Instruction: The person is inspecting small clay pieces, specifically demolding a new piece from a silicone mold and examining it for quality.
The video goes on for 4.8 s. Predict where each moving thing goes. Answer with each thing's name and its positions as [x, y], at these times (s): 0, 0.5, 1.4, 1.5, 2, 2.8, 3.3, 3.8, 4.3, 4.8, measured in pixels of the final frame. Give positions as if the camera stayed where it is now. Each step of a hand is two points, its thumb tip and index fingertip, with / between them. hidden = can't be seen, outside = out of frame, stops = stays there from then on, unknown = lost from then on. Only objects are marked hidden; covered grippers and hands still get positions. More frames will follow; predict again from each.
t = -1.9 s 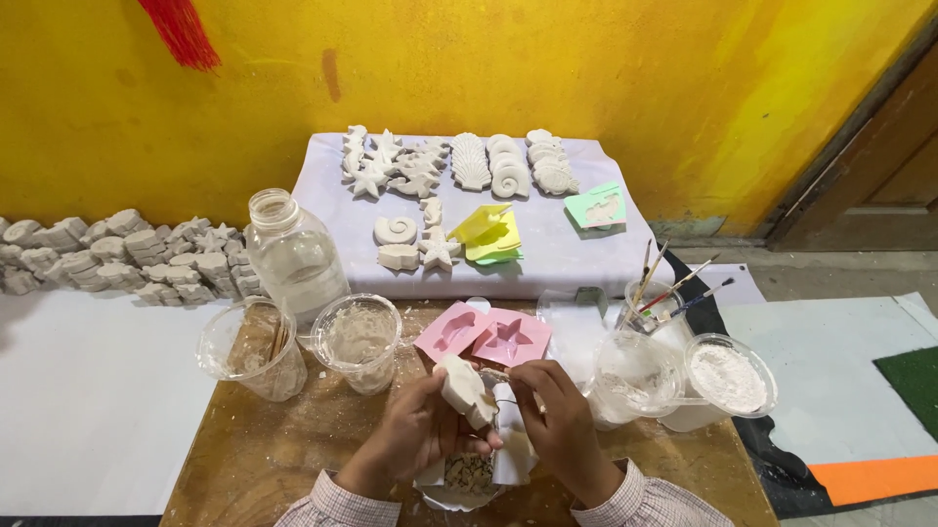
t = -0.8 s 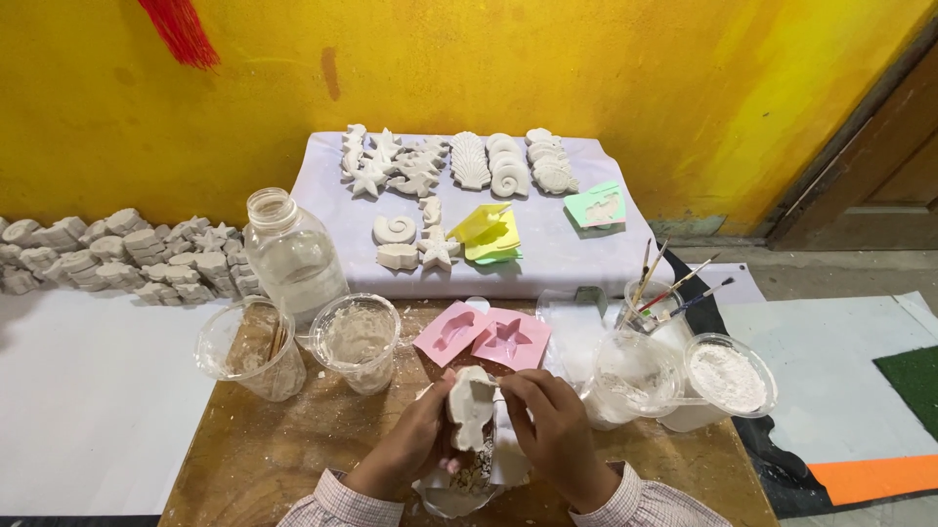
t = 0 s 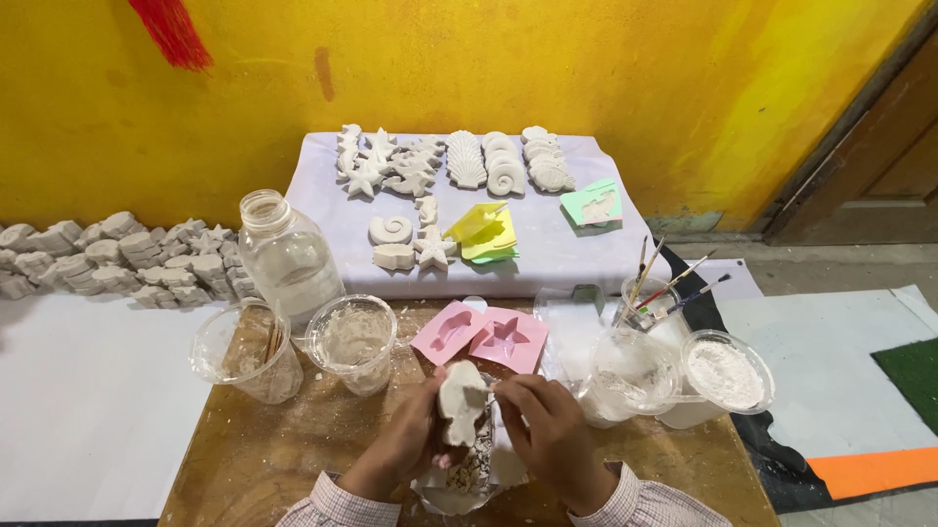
white fish-shaped plaster cast: [463, 400] [456, 394] [453, 387] [455, 387] [449, 383] [443, 377] [440, 374] [446, 380] [470, 421] [463, 416]
flat wooden craft stick: [485, 389] [481, 396] [476, 399] [481, 390] [474, 405] [474, 404] [475, 403] [475, 405] [492, 386] [489, 393]
left hand: [443, 370]/[487, 406] [438, 369]/[476, 388] [430, 361]/[477, 374] [436, 362]/[475, 392] [432, 358]/[470, 381] [420, 356]/[466, 370] [416, 355]/[458, 371] [423, 361]/[466, 370] [457, 381]/[476, 440] [454, 379]/[481, 419]
right hand: [502, 399]/[497, 388] [496, 406]/[493, 394] [488, 410]/[488, 398] [495, 401]/[494, 389] [490, 408]/[487, 403] [490, 411]/[487, 404] [492, 414]/[487, 405] [491, 415]/[487, 406] [511, 391]/[507, 381] [516, 394]/[507, 388]

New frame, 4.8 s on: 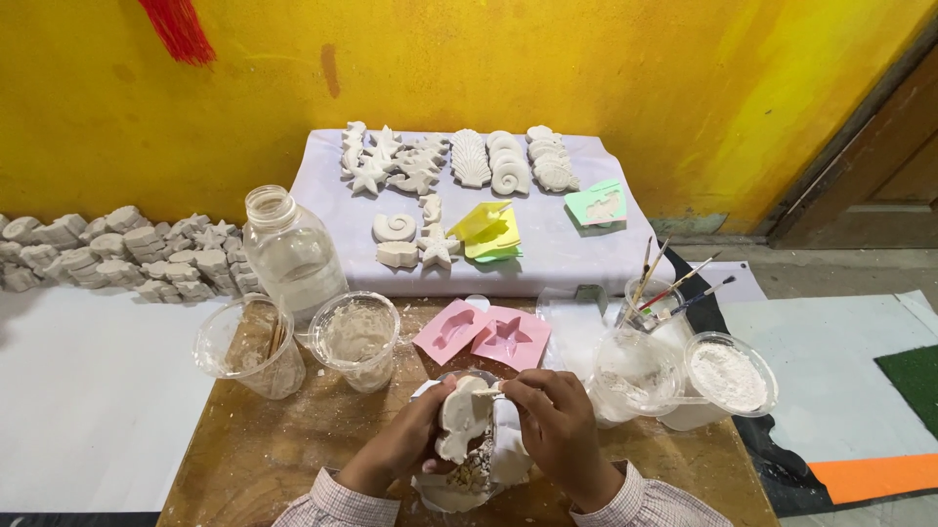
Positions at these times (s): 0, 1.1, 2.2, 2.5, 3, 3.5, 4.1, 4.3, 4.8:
white fish-shaped plaster cast: [465, 414] [437, 374] [459, 385] [457, 386] [456, 383] [452, 392] [457, 390] [459, 388] [465, 380]
flat wooden craft stick: [491, 391] [490, 375] [548, 441] [506, 439] [537, 461] [477, 366] [481, 378] [483, 382] [499, 375]
left hand: [455, 377]/[482, 418] [415, 351]/[459, 366] [440, 367]/[456, 353] [442, 366]/[451, 347] [435, 361]/[439, 340] [433, 359]/[473, 394] [443, 364]/[466, 397] [440, 362]/[473, 398] [476, 408]/[465, 342]
right hand: [517, 392]/[509, 387] [506, 396]/[501, 378] [576, 470]/[557, 438] [526, 465]/[513, 447] [557, 483]/[544, 471] [499, 386]/[494, 364] [487, 401]/[481, 382] [489, 407]/[485, 381] [522, 394]/[512, 378]

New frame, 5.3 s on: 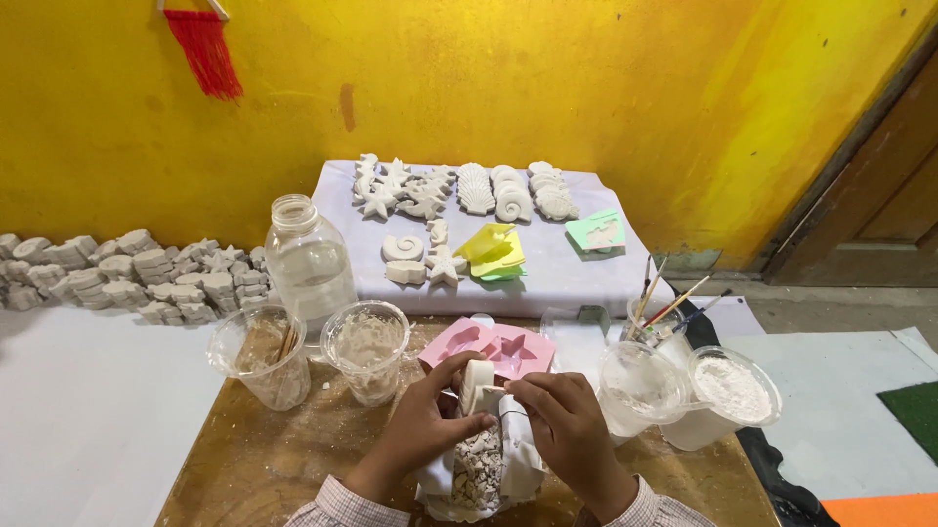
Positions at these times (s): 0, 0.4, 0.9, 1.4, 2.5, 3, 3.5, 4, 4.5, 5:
white fish-shaped plaster cast: [476, 388] [476, 388] [488, 401] [506, 405] [471, 388] [480, 396] [473, 390] [489, 411] [492, 415] [482, 404]
flat wooden craft stick: [497, 389] [497, 393] [513, 386] [544, 406] [517, 400] [519, 402] [507, 416] [533, 426] [541, 411] [539, 443]
left hand: [499, 425]/[486, 361] [499, 424]/[489, 359] [502, 439]/[499, 368] [492, 421]/[506, 382] [463, 393]/[469, 366] [470, 401]/[468, 363] [463, 393]/[465, 364] [478, 411]/[480, 376] [480, 413]/[481, 387] [470, 400]/[477, 365]
right hand: [524, 400]/[511, 386] [526, 401]/[514, 388] [530, 395]/[524, 381] [500, 422]/[505, 375] [529, 417]/[525, 402] [531, 413]/[525, 406] [522, 418]/[519, 410] [502, 446]/[509, 405] [520, 410]/[508, 413] [513, 450]/[530, 429]

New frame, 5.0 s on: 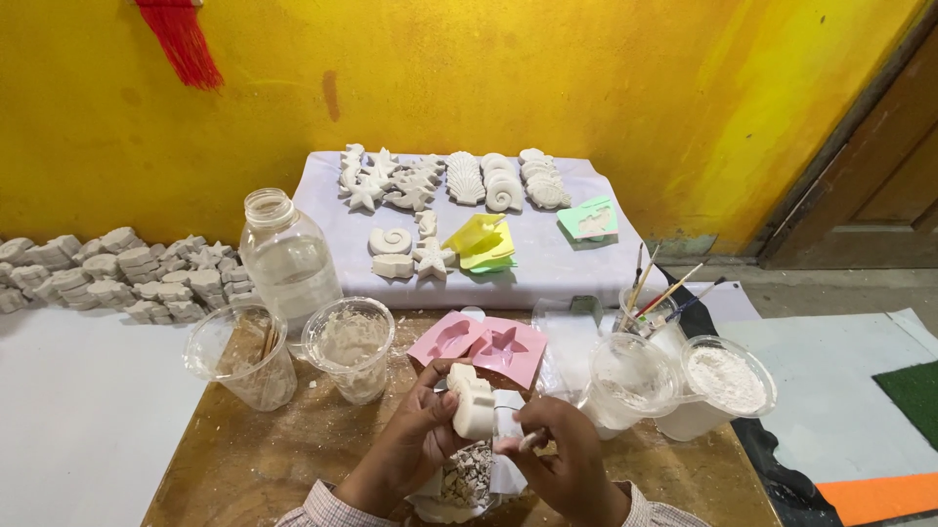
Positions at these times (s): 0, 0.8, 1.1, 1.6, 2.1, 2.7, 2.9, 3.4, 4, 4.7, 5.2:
white fish-shaped plaster cast: [471, 401] [469, 404] [469, 405] [462, 405] [462, 408] [472, 424] [472, 424] [472, 426] [469, 424] [473, 432] [474, 433]
flat wooden craft stick: [528, 441] [491, 410] [492, 415] [484, 421] [485, 430] [495, 409] [494, 413] [494, 414] [493, 426] [506, 402] [518, 400]
left hand: [457, 397]/[466, 360] [456, 399]/[464, 355] [455, 401]/[467, 356] [449, 401]/[464, 351] [448, 404]/[454, 355] [463, 423]/[477, 380] [460, 421]/[478, 378] [461, 425]/[477, 381] [458, 419]/[473, 378] [462, 429]/[482, 387] [462, 430]/[485, 386]
right hand: [501, 449]/[519, 426] [509, 416]/[502, 403] [508, 419]/[503, 407] [507, 422]/[500, 412] [509, 428]/[500, 421] [511, 415]/[504, 403] [513, 418]/[506, 407] [516, 422]/[506, 411] [514, 427]/[508, 423] [520, 415]/[517, 402] [530, 410]/[524, 393]

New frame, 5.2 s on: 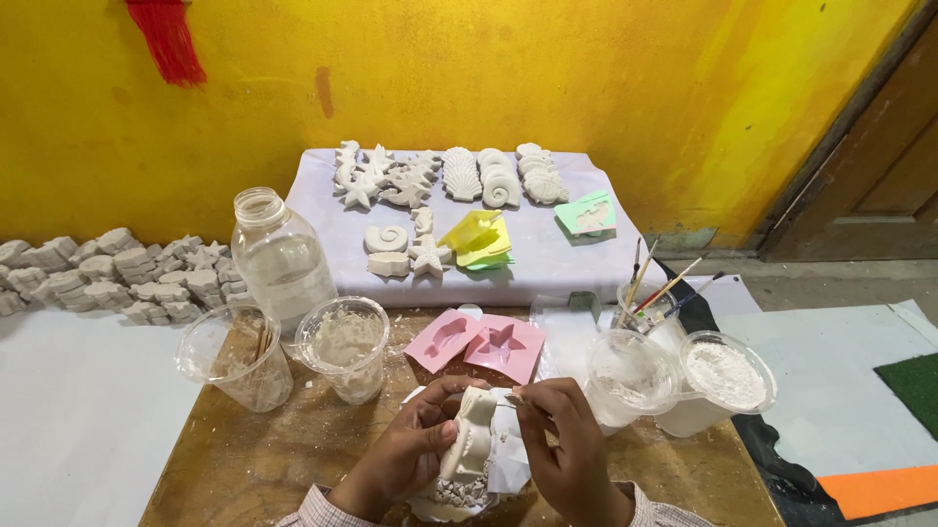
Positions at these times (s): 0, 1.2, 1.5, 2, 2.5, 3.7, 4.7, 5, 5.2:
white fish-shaped plaster cast: [469, 433] [443, 423] [445, 425] [465, 444] [460, 442] [472, 411] [462, 413] [478, 401] [478, 397]
flat wooden craft stick: [513, 400] [512, 442] [515, 437] [533, 455] [546, 455] [516, 472] stops
left hand: [457, 431]/[481, 386] [431, 410]/[465, 379] [429, 416]/[460, 381] [459, 461]/[467, 426] [445, 455]/[462, 419] [485, 431]/[453, 360] [490, 429]/[457, 354] [488, 432]/[463, 355] [480, 420]/[451, 348]
right hand: [526, 410]/[520, 392] [492, 451]/[491, 386] [494, 449]/[490, 389] [498, 454]/[489, 431] [525, 447]/[501, 433] [547, 407]/[491, 411] [483, 411]/[476, 379] [503, 390]/[501, 364] [482, 411]/[487, 360]

